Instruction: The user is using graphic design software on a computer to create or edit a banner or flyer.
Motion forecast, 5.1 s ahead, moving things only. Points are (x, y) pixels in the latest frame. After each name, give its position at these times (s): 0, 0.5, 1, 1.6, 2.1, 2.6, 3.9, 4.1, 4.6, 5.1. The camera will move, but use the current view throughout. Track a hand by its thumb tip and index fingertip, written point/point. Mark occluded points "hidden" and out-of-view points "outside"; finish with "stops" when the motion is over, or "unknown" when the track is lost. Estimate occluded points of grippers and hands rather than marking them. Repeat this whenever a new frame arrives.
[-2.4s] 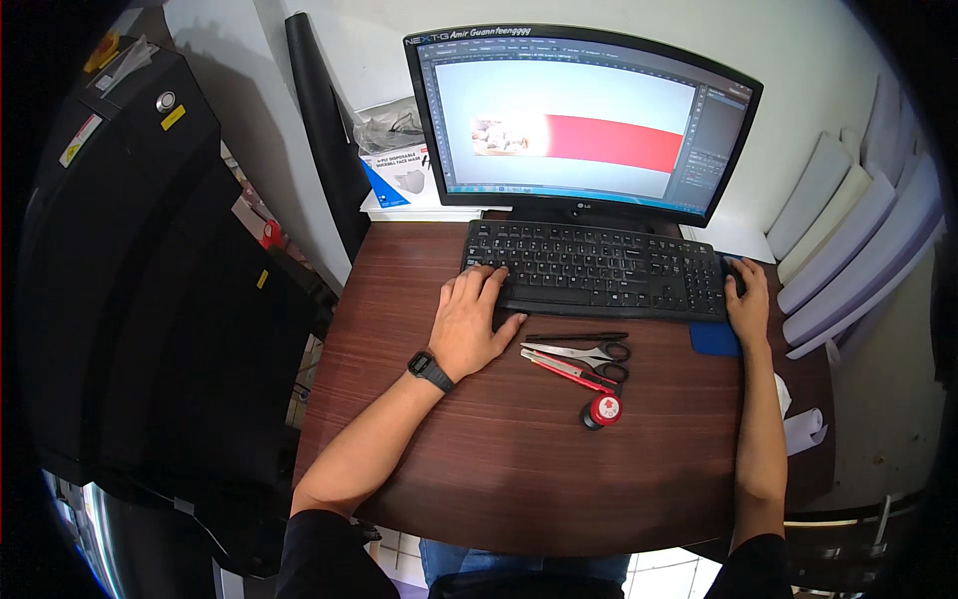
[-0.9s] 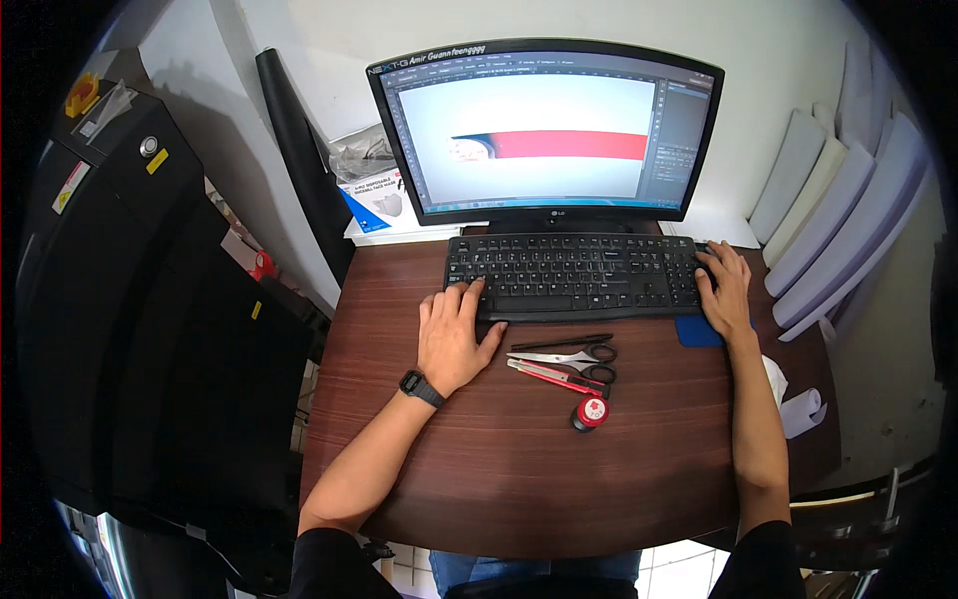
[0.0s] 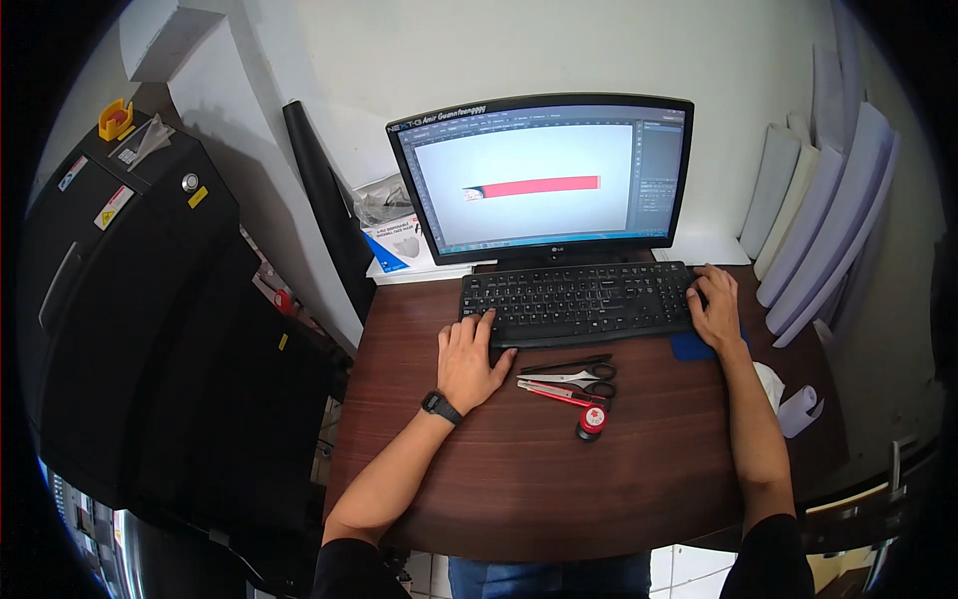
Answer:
black computer mouse: (700, 289) (702, 289) (696, 285) (703, 288) (706, 287) (707, 287) (706, 286) (702, 289) (710, 280) (727, 278)
left hand: (511, 352)/(491, 309) (510, 352)/(492, 311) (504, 353)/(488, 313) (509, 353)/(492, 312) (511, 353)/(494, 311) (513, 353)/(496, 311) (516, 352)/(496, 310) (516, 352)/(498, 310) (506, 342)/(486, 306) (513, 356)/(499, 330)
right hand: (691, 293)/(696, 290) (694, 291)/(699, 286) (686, 290)/(688, 275) (694, 292)/(697, 273) (698, 289)/(701, 273) (699, 289)/(703, 284) (695, 292)/(702, 288) (694, 294)/(698, 278) (704, 281)/(710, 260) (725, 272)/(732, 258)

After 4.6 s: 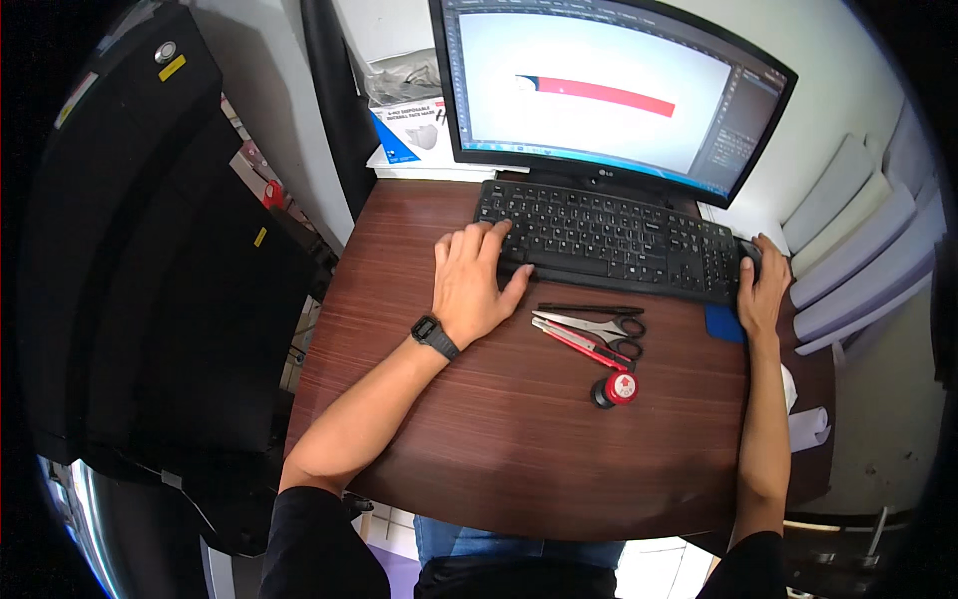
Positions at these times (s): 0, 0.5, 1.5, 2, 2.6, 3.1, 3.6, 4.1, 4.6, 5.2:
left hand: (523, 268)/(508, 222) (527, 286)/(517, 253) (530, 286)/(517, 244) (530, 286)/(518, 243) (526, 284)/(517, 242) (517, 284)/(511, 242) (517, 281)/(510, 237) (543, 311)/(540, 259) stops
right hand: (746, 259)/(755, 239) (765, 256)/(773, 245) (746, 263)/(752, 248) (746, 262)/(751, 248) (749, 267)/(753, 252) (748, 265)/(752, 253) (733, 265)/(737, 270) (744, 265)/(750, 249) stops

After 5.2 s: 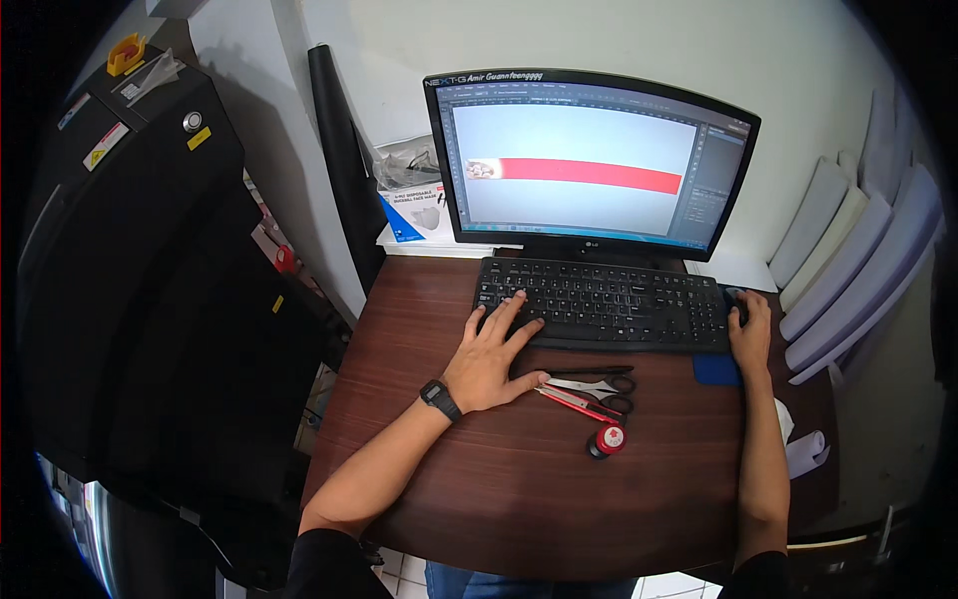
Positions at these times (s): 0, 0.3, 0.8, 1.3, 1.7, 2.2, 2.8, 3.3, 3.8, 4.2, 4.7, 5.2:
right hand: (736, 310)/(741, 294) (735, 308)/(739, 291) (734, 307)/(738, 290) (736, 311)/(740, 293) (733, 309)/(737, 293) (735, 310)/(738, 294) (735, 310)/(738, 293) (734, 311)/(738, 294) (736, 310)/(738, 294) (735, 310)/(737, 294) (723, 310)/(724, 296) (718, 311)/(721, 299)

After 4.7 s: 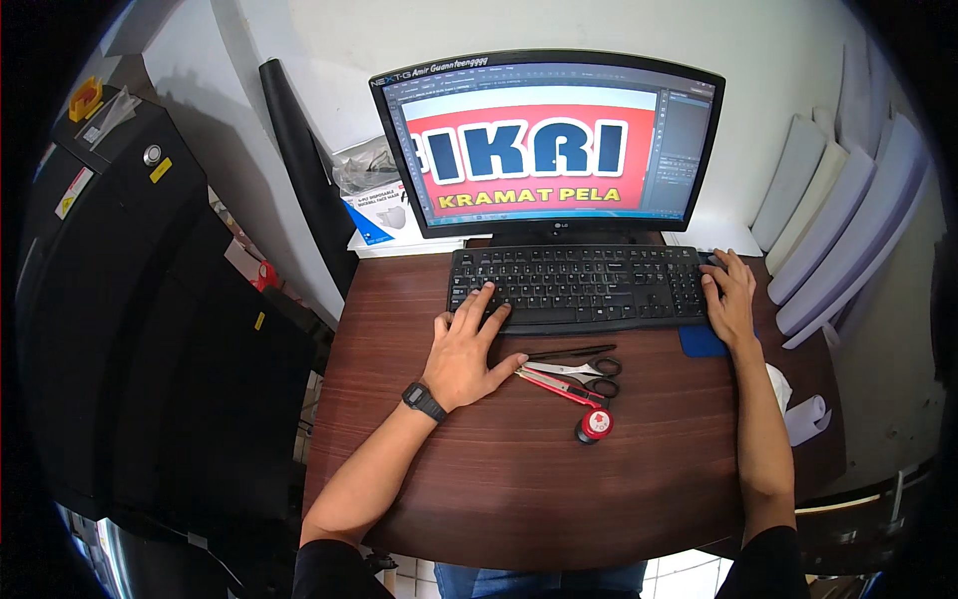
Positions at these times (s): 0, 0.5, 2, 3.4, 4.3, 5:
black computer mouse: (716, 276) (712, 277) (759, 279) (717, 274) (734, 270) (724, 274)
right hand: (706, 278)/(706, 265) (702, 280)/(704, 268) outside (709, 285)/(705, 276) (729, 268)/(734, 252) (720, 276)/(721, 257)

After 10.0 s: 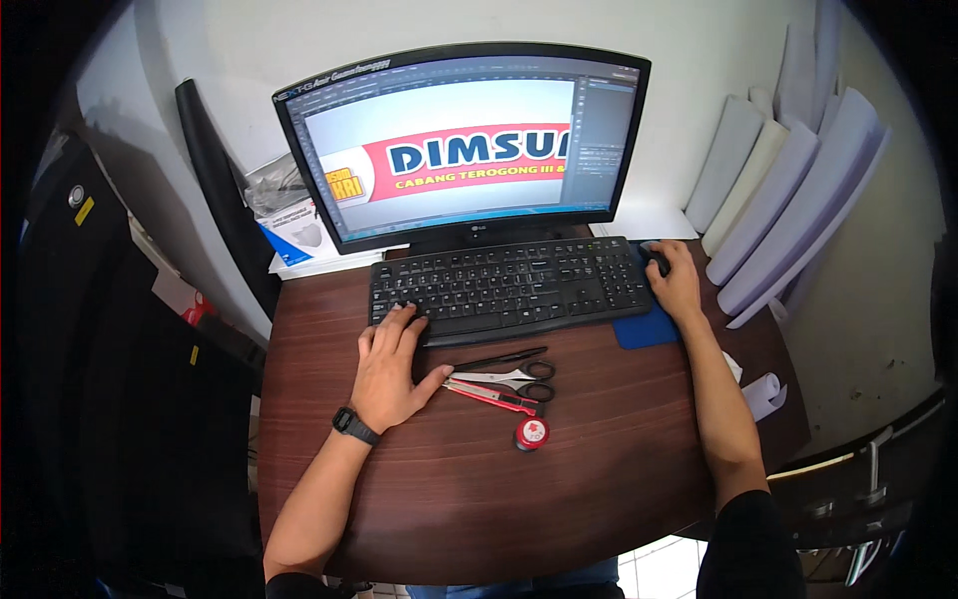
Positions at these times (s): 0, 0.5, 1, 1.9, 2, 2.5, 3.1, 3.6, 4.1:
left hand: (443, 371)/(421, 319) (442, 371)/(420, 318) (446, 368)/(421, 317) (441, 371)/(421, 319) (439, 370)/(420, 319) (454, 363)/(438, 315) (568, 303)/(551, 267) (547, 316)/(526, 280) (437, 360)/(419, 322)

